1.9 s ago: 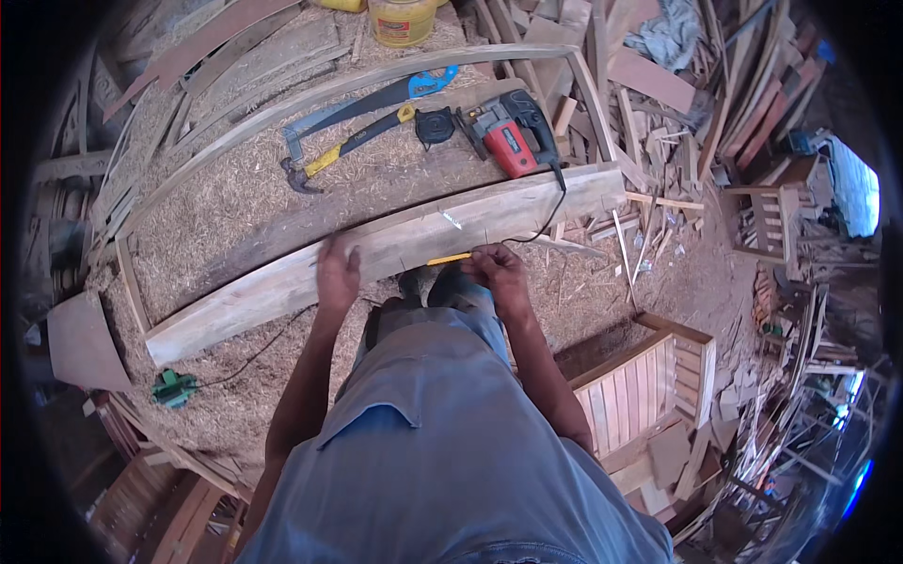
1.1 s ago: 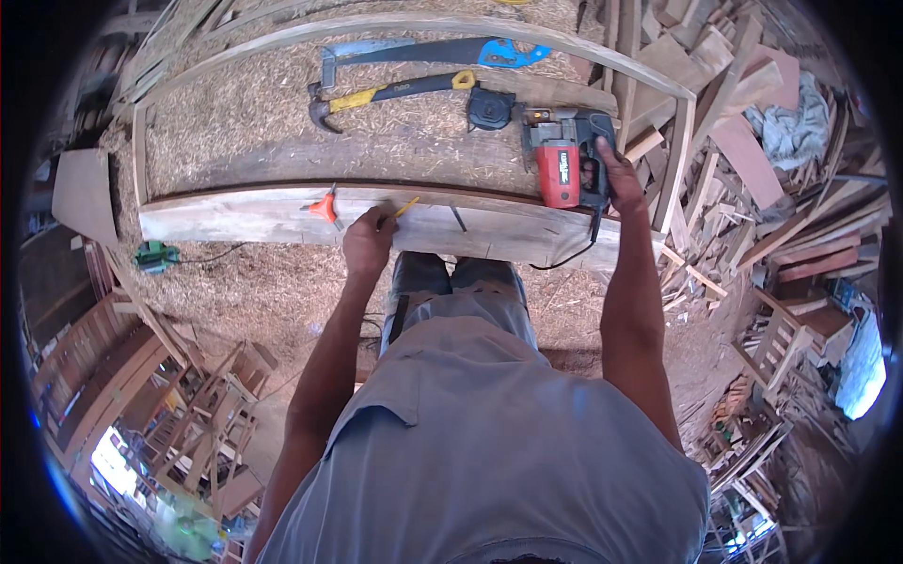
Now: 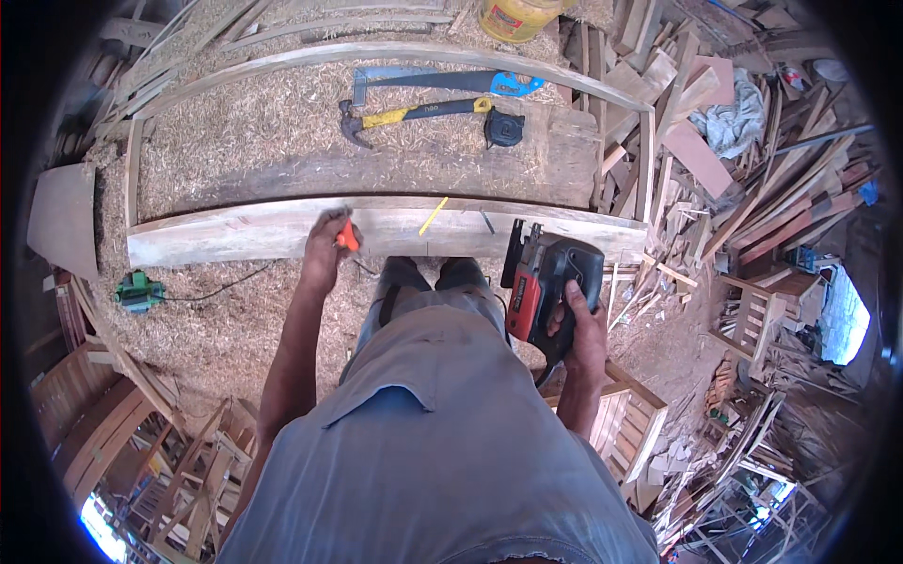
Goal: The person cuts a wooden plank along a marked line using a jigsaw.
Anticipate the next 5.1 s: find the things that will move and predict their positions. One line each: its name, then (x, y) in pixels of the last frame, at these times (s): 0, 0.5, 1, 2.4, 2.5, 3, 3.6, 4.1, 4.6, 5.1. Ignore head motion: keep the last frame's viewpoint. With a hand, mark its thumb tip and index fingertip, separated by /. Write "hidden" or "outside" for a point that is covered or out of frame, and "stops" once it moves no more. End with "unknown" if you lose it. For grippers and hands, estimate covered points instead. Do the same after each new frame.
red and black jigsaw: (550, 289) (549, 309) (541, 320) (542, 326) (543, 335) (542, 346) (537, 334) (533, 338) (534, 344) (531, 346)
orange three-way hex key: (347, 238) (379, 225) (408, 214) (473, 205) (481, 204) (478, 194) (461, 226) (462, 240) (465, 223) (467, 233)
grey steel jigsaw blade: (488, 223) (488, 223) (488, 223) (488, 223) (488, 223) (488, 223) (488, 223) (488, 223) (488, 223) (455, 217)
left hand: (341, 213)/(348, 214) (383, 233)/(386, 223) (414, 227)/(411, 220) (465, 220)/(478, 212) (469, 219)/(475, 214) (471, 211)/(476, 206) (456, 246)/(470, 230) (460, 252)/(463, 247) (463, 242)/(464, 233) (475, 250)/(469, 241)
right hand: (572, 282)/(566, 294) (569, 300)/(560, 313) (554, 313)/(546, 326) (544, 325)/(541, 332) (546, 334)/(543, 341) (542, 342)/(536, 348) (535, 332)/(531, 337) (532, 336)/(528, 340) stops

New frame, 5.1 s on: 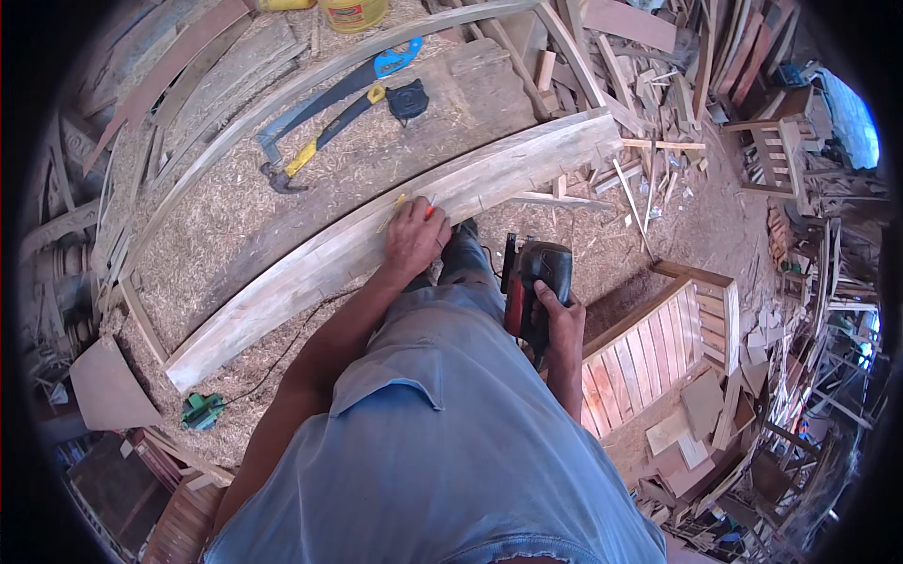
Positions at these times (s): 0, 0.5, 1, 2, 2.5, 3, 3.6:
red and black jigsaw: (536, 289) (531, 277) (521, 278) (451, 221) (432, 229) (425, 234) (415, 230)
orange three-way hex key: (429, 211) (357, 237) (333, 248) (312, 245) (316, 227) hidden hidden
grey steel jigsaw blade: (404, 209) (375, 217) stops
left hand: (447, 222)/(437, 218) (366, 223)/(364, 225) (342, 238)/(337, 231) (327, 233)/(325, 231) (322, 230)/(310, 208) (315, 233)/(311, 208) (338, 190)/(319, 187)
right hand: (539, 281)/(538, 287) (531, 267)/(532, 272) (522, 274)/(525, 276) (499, 202)/(482, 218) (519, 216)/(458, 223) (490, 252)/(450, 229) (452, 259)/(437, 239)

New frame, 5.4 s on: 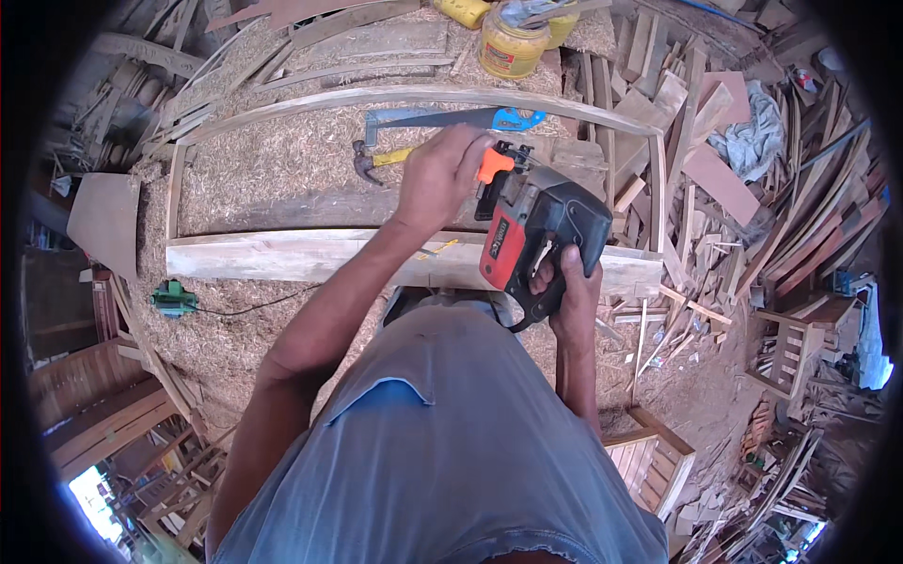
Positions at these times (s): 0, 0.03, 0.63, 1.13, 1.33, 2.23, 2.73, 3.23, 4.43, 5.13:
red and black jigsaw: (539, 233) (544, 232) (562, 229) (556, 234) (538, 259) (521, 265) (518, 262) (506, 261) stops
orange three-way hex key: (492, 165) (498, 164) (515, 181) (498, 209) (480, 243) (483, 250) (485, 241) (483, 243) (483, 242) (473, 238)
left hand: (490, 156)/(481, 131) (492, 164)/(486, 136) (506, 198)/(503, 167) (485, 185)/(488, 213) (475, 228)/(458, 231) (489, 261)/(466, 248) (486, 211)/(476, 249) (472, 249)/(476, 215) (461, 242)/(483, 221) (479, 216)/(467, 207)
right hand: (570, 245)/(552, 244) (575, 242)/(557, 241) (583, 236)/(570, 235) (573, 244)/(567, 243) (563, 245)/(548, 255) (537, 227)/(534, 243) stops

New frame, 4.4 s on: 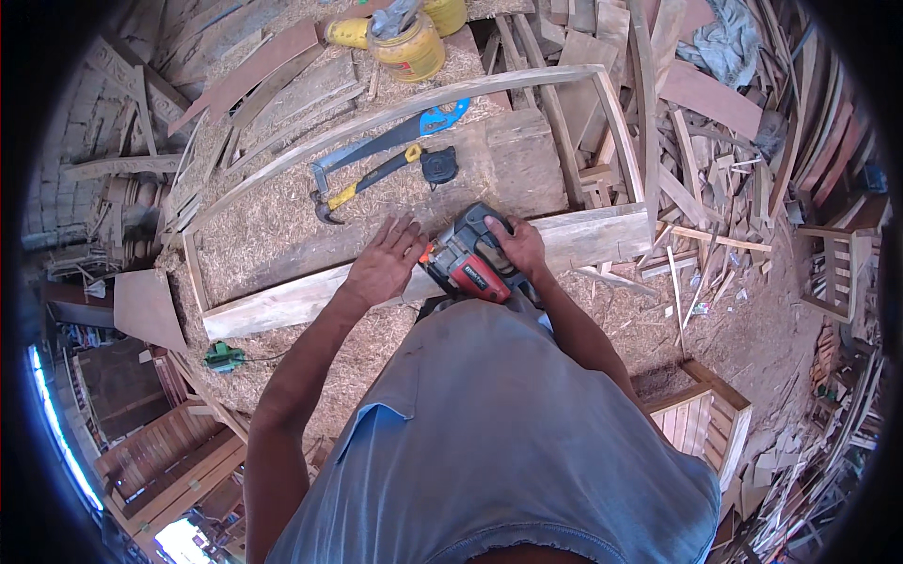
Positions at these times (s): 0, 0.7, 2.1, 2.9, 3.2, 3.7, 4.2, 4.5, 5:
red and black jigsaw: (471, 257) (468, 258) (476, 259) (471, 258) (471, 259) (475, 261) (472, 258) (478, 260) (519, 257)
orange three-way hex key: (425, 254) (420, 251) (392, 233) stops
left hand: (410, 259)/(422, 233) (420, 229)/(409, 222) (445, 249)/(439, 246) (438, 258)/(431, 249) (441, 260)/(434, 245) (441, 252)/(428, 240) (395, 235)/(394, 231) (417, 284)/(421, 281) (496, 299)/(496, 276)
right hand: (487, 217)/(502, 223) (487, 217)/(502, 225) (477, 234)/(483, 200) (470, 237)/(479, 199) (470, 237)/(480, 200) (471, 238)/(481, 200) (470, 237)/(480, 198) (482, 239)/(498, 199) (537, 226)/(543, 230)

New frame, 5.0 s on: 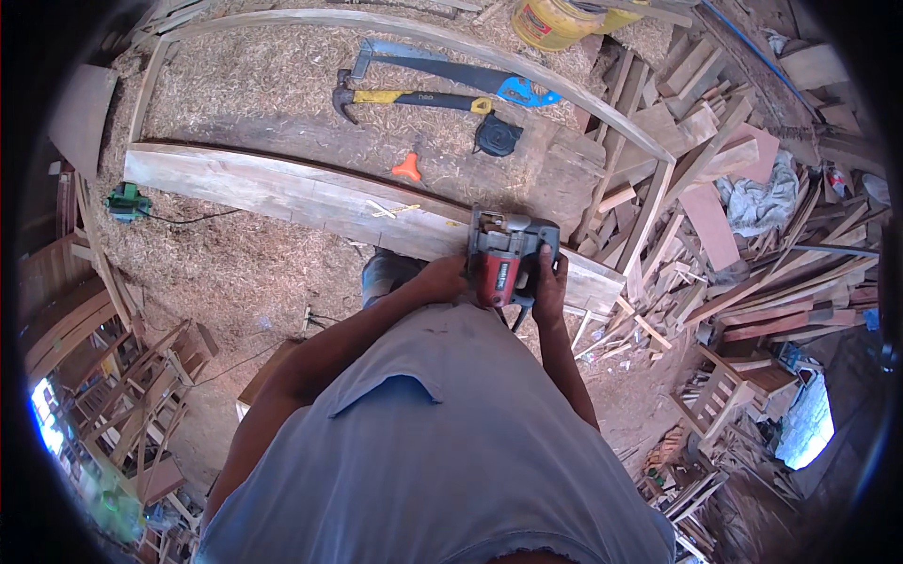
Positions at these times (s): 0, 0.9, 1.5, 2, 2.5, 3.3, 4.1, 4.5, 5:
red and black jigsaw: (508, 259) (522, 261) (524, 260) (525, 263) (524, 260) (519, 272) (526, 288) (519, 273) (514, 263)
left hand: (459, 281)/(466, 257) (441, 233)/(437, 225) (386, 207)/(388, 194) (375, 211)/(374, 201) (362, 198)/(358, 190) (343, 53)/(341, 53) outside (386, 204)/(384, 196) (385, 218)/(382, 213)
right hand: (544, 247)/(541, 249) (559, 254)/(554, 259) (561, 254)/(555, 253) (562, 254)/(555, 258) (559, 250)/(550, 253) (557, 258)/(550, 264) (569, 276)/(564, 272) (567, 252)/(554, 262) (562, 249)/(553, 254)

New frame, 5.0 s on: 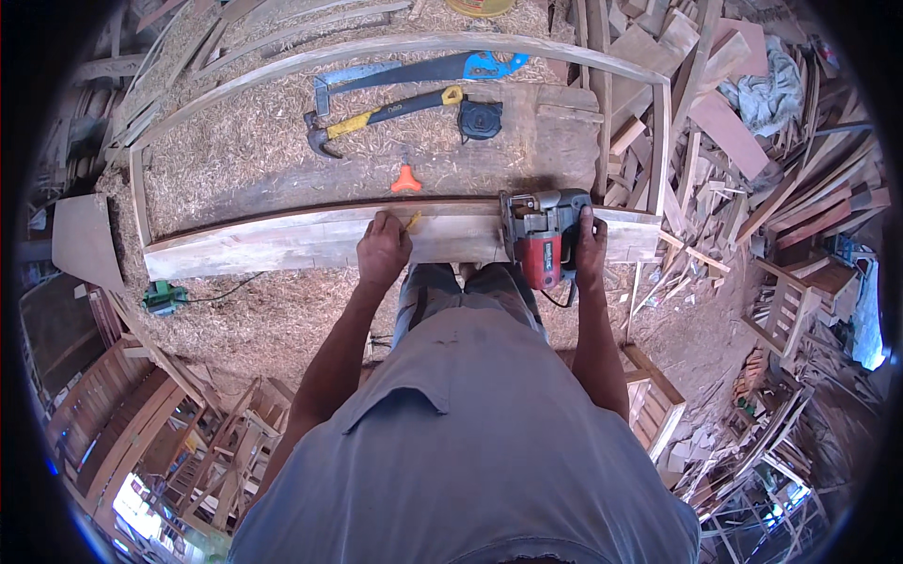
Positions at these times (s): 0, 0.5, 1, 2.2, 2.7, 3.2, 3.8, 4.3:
thin yellow jigsaw blade: (412, 221) (404, 198) hidden (372, 138) (483, 207) (492, 203) (501, 209) (504, 213)
left hand: (403, 233)/(398, 230) (395, 218)/(396, 207) (409, 201)/(407, 197) (372, 153)/(372, 139) (473, 213)/(477, 208) (484, 211)/(489, 201) (486, 216)/(493, 204) (490, 216)/(495, 206)

